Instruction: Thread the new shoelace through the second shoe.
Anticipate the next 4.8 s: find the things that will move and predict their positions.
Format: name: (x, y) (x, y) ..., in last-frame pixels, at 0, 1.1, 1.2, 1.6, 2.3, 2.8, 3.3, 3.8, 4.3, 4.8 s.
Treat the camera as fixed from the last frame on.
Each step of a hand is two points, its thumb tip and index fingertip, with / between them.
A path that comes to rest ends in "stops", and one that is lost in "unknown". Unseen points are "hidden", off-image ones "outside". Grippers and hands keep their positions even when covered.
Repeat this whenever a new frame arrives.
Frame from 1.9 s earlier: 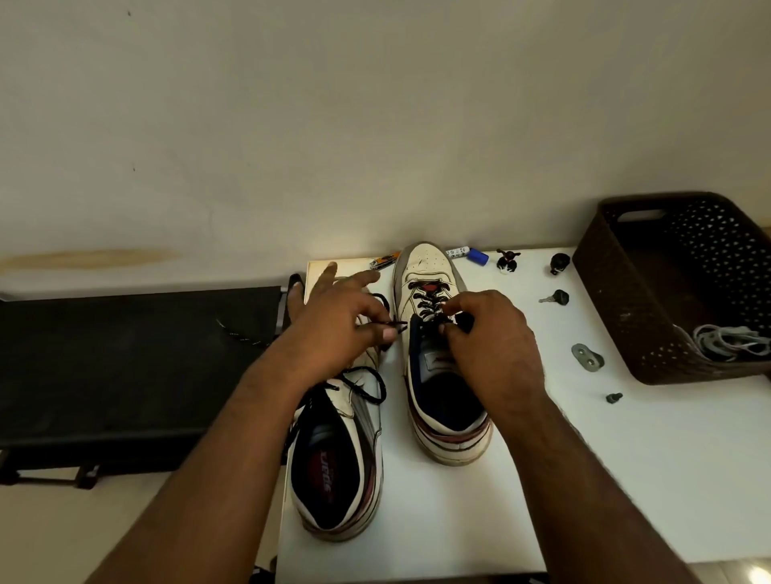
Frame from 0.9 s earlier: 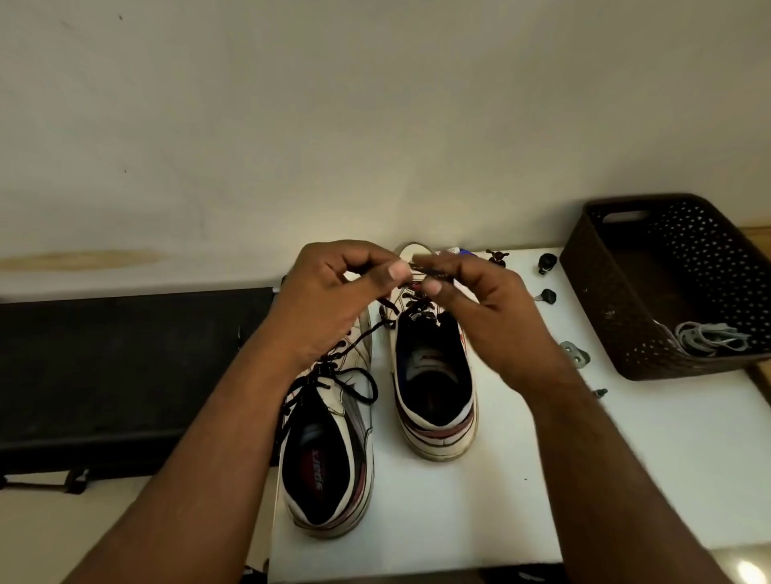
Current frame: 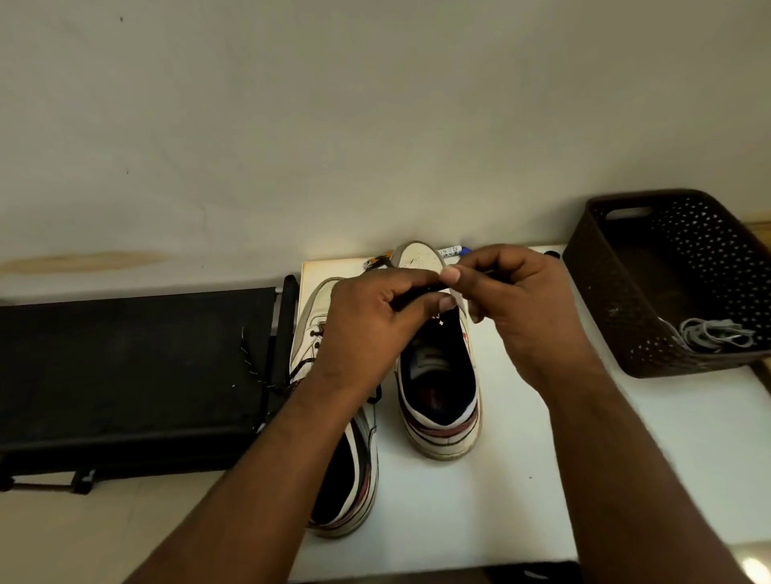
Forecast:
white sneaker with red heel stripe: (435, 355) (431, 358) (434, 356) (431, 347) (422, 346) stops
black shoelace: (441, 296) (423, 304) (423, 303) (435, 308) (429, 308) (417, 301) (419, 308) (420, 308) (413, 306) (413, 309)
left hand: (450, 295)/(452, 264) (437, 309)/(439, 313) (438, 314)/(436, 319) (411, 324)/(408, 266) (394, 301)/(384, 320) (401, 290)/(396, 323) (396, 301)/(396, 302) (390, 302)/(394, 309) (369, 303)/(382, 302) (367, 311)/(382, 308)
right hand: (445, 270)/(450, 273) (453, 314)/(442, 300) (462, 315)/(446, 302) (502, 295)/(494, 263) (534, 285)/(524, 283) (447, 303)/(435, 302) (441, 314)/(434, 313) (471, 313)/(456, 317) (462, 325)/(430, 318) (459, 320)/(448, 309)

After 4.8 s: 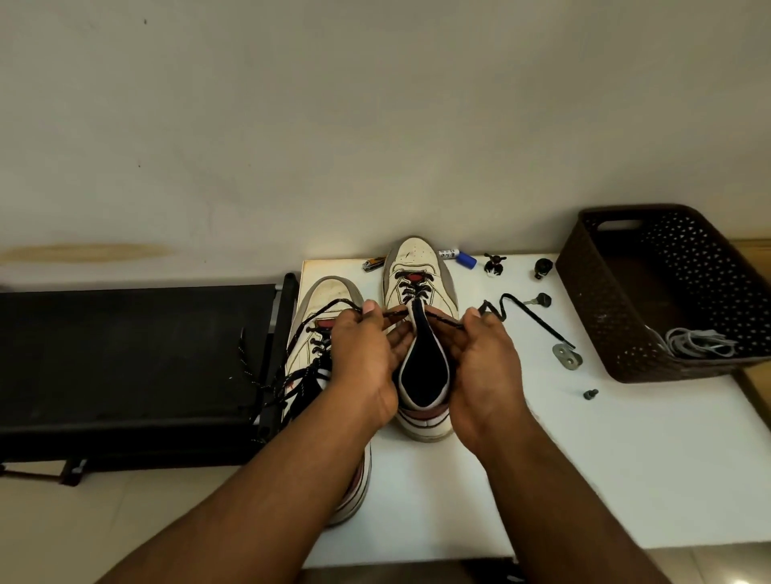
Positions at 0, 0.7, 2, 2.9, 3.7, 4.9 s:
white sneaker with red heel stripe: (422, 341) (440, 387) (386, 358) stops
black shoelace: (418, 303) (439, 352) hidden hidden hidden (375, 283)
left hand: (374, 303)/(387, 301) (397, 282)/(407, 291) unknown
right hand: (462, 314)/(451, 304) (507, 294)/(473, 306) unknown

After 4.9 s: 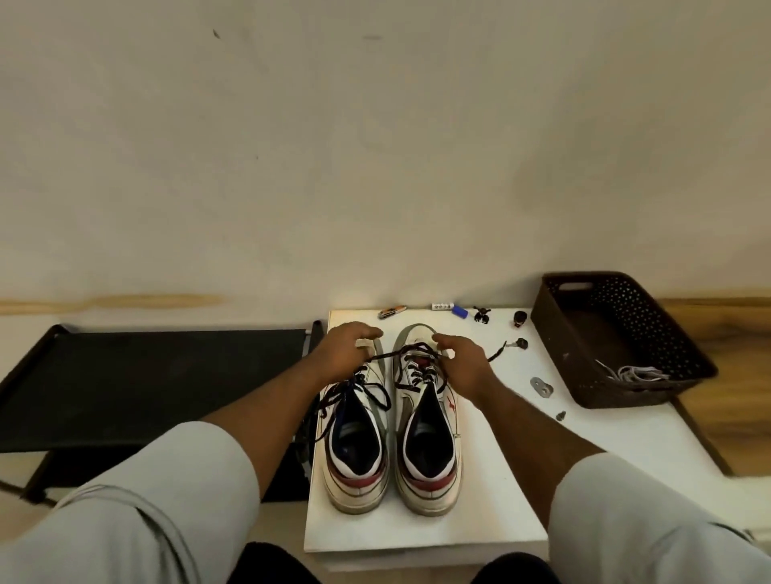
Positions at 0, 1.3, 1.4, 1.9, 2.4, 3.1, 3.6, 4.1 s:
white sneaker with red heel stripe: (425, 418) (425, 418) (425, 418) (425, 418) (439, 420) (434, 416) (435, 416) (435, 430)
black shoelace: (417, 356) (437, 378) (439, 380) (442, 385) (442, 386) (435, 388) (435, 389) (446, 396)
left hand: (370, 352)/(377, 335) (426, 375)/(435, 367) (427, 376)/(435, 363) (412, 387)/(420, 365) (435, 401)/(438, 379) (415, 389)/(417, 389) (402, 385)/(408, 391) (393, 310)/(384, 279)
right hand: (441, 359)/(437, 341) (454, 388)/(431, 378) (451, 394)/(432, 386) (502, 398)/(511, 387) (459, 382)/(447, 385) (472, 386)/(454, 393) (480, 396)/(468, 399) (498, 307)/(475, 317)

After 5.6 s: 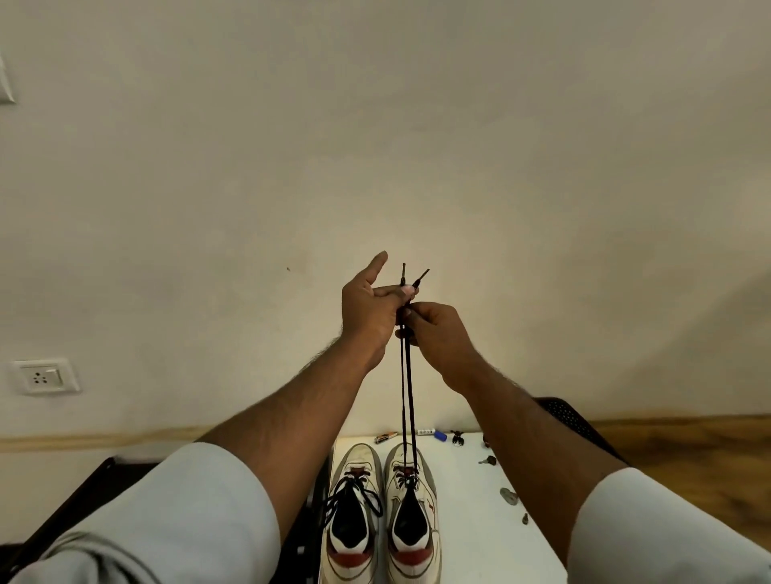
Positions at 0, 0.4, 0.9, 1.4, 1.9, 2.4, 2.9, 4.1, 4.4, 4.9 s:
white sneaker with red heel stripe: (412, 512) (412, 512) (412, 512) (412, 512) (412, 512) (421, 521) (422, 525) (424, 532) (424, 542) (422, 544)
black shoelace: (407, 379) (403, 370) (411, 451) (408, 478) (401, 475) (416, 481) (417, 484) (415, 484) (426, 484) (424, 499)
left hand: (410, 290)/(384, 255) (403, 289)/(372, 261) (416, 475)/(403, 446) (398, 478)/(403, 473) (386, 453)/(392, 463) (412, 463)/(412, 462) (407, 472)/(390, 466) (408, 452)/(405, 450) (443, 489)/(417, 500) (407, 512)/(395, 523)
right hand: (406, 308)/(392, 314) (401, 385)/(392, 388) (409, 409)/(409, 433) (421, 491)/(418, 487) (413, 462)/(405, 457) (422, 462)/(416, 457) (422, 480)/(424, 454) (423, 483)/(421, 481) (428, 489)/(436, 481) (439, 490)/(446, 484)

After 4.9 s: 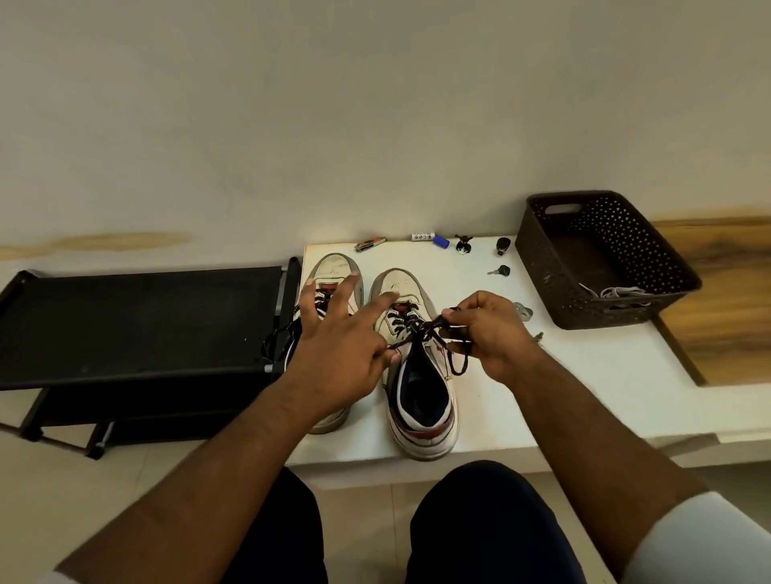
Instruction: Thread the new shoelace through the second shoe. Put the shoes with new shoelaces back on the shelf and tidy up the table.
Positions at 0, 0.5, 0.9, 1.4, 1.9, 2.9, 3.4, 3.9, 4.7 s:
white sneaker with red heel stripe: (417, 365) (413, 364) (407, 362) (324, 328) (90, 255) (147, 312) (136, 315) (136, 315) hidden
white sneaker with red heel stripe: (319, 325) (319, 325) (314, 357) (169, 360) outside outside outside hidden hidden
black shoelace: (425, 332) (423, 338) (423, 339) (309, 312) outside (38, 298) (55, 285) hidden hidden
oval metal plate with holes: (524, 312) (524, 312) (524, 312) (524, 312) (524, 312) (524, 312) (524, 312) (524, 312) (599, 234)
left hand: (400, 350)/(383, 358) (401, 369)/(381, 347) (343, 427)/(325, 374) (212, 407)/(188, 392) outside (6, 377)/outside (144, 330)/(155, 270) (478, 330)/(495, 308) (600, 235)/(594, 230)
right hand: (446, 316)/(457, 311) (444, 312)/(453, 308) (393, 465)/(405, 351) (257, 402)/(268, 381) outside (21, 362)/(35, 346) (200, 341)/(209, 317) (535, 336)/(526, 324) (622, 245)/(610, 242)

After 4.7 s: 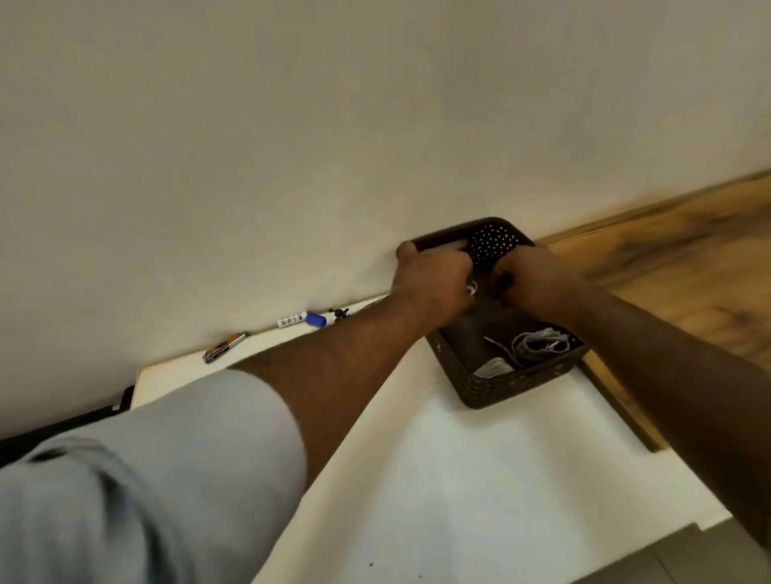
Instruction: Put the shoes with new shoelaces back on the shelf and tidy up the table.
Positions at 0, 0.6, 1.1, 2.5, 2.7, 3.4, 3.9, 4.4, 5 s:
oval metal plate with holes: (471, 288) (462, 326) stops
black and metal lock cylinder: (384, 311) (384, 311) (388, 308) (471, 273) (471, 274) (454, 278) (442, 281) (442, 281) hidden
white marker with blue cap: (302, 319) (302, 319) (302, 319) (302, 319) (302, 319) (302, 319) (320, 327) (411, 259) hidden
small black lock with keys: (341, 314) (341, 314) (341, 314) (341, 314) (341, 314) (341, 314) (345, 320) (449, 237) hidden
left hand: (473, 289)/(464, 284) (428, 241)/(423, 239) (383, 304)/(402, 276) (464, 272)/(478, 266) (465, 274)/(479, 267) (300, 304)/(306, 291) (313, 321)/(315, 317) (409, 258)/(407, 253) (451, 265)/(458, 262)
right hand: (503, 293)/(490, 292) (485, 280)/(477, 277) (388, 345)/(380, 341) (497, 298)/(489, 295) (495, 298)/(487, 293) (380, 273)/(374, 267) (342, 324)/(334, 316) (446, 253)/(435, 231) (479, 266)/(470, 260)

